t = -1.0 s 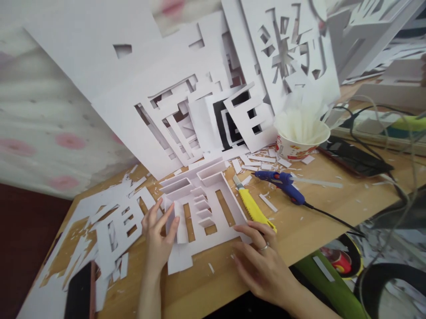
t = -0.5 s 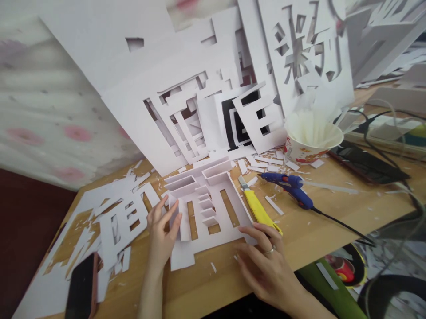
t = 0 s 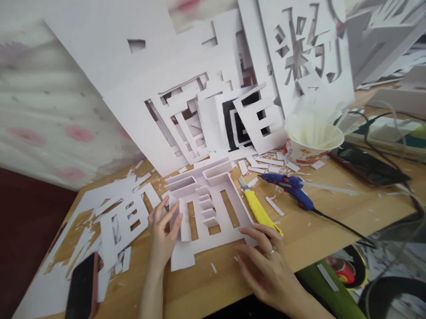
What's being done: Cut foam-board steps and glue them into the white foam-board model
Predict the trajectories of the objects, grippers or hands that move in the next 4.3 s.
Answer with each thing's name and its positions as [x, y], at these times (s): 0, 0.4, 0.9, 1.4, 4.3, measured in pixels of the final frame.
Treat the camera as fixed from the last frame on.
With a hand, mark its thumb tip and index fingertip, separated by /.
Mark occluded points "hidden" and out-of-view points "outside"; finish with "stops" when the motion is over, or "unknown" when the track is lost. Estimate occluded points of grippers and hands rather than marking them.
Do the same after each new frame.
small white foam-board strip: [184, 221] [185, 220] [185, 220] [185, 220] [193, 254]
left hand: [179, 214]/[180, 203] [179, 214]/[180, 203] [179, 213]/[181, 202] [179, 213]/[182, 202] [185, 270]/[193, 258]
right hand: [246, 254]/[239, 253] [246, 254]/[238, 252] [247, 254]/[239, 254] [245, 253]/[238, 252] [269, 221]/[275, 206]

